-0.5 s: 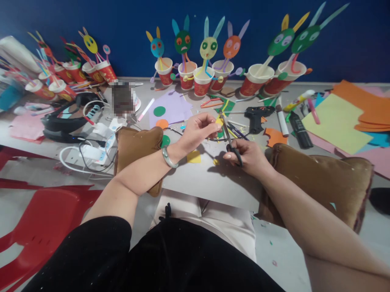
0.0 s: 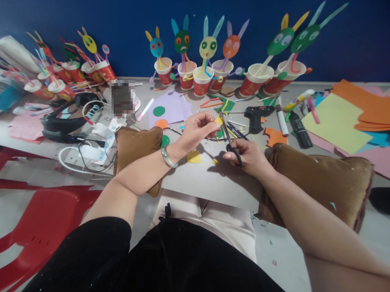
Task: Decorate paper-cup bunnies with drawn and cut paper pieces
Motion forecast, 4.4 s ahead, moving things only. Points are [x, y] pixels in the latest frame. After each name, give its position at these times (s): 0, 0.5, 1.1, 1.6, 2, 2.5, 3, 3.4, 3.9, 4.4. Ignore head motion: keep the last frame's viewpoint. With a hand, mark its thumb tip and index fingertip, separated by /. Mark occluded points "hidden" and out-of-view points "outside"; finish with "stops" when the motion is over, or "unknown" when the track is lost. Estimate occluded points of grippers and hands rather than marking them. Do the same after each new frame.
black scissors: [230, 140] [230, 141] [229, 140] [229, 140] [229, 139] [268, 119] [260, 122] [263, 119] [264, 118] [257, 125]
small yellow paper cutout: [219, 121] [220, 121] [218, 120] [217, 119] [218, 119] [214, 140] [212, 156] stops
small yellow paper cutout: [215, 161] [215, 161] [215, 161] [215, 161] [215, 161] [215, 161] [215, 161] [215, 161] [216, 161] [229, 137]
left hand: [227, 121]/[209, 125] [230, 113]/[213, 125] [225, 119]/[209, 124] [224, 118]/[208, 123] [221, 119]/[207, 123] [221, 139]/[218, 138] [201, 156]/[203, 154] [207, 153]/[210, 154] [213, 157]/[211, 160] [229, 137]/[223, 137]
right hand: [216, 154]/[234, 154] [216, 154]/[235, 154] [217, 154]/[235, 155] [215, 155]/[234, 155] [216, 153]/[235, 154] [251, 122]/[251, 135] [241, 121]/[248, 133] [241, 123]/[247, 134] [241, 126]/[249, 138] [224, 139]/[241, 138]

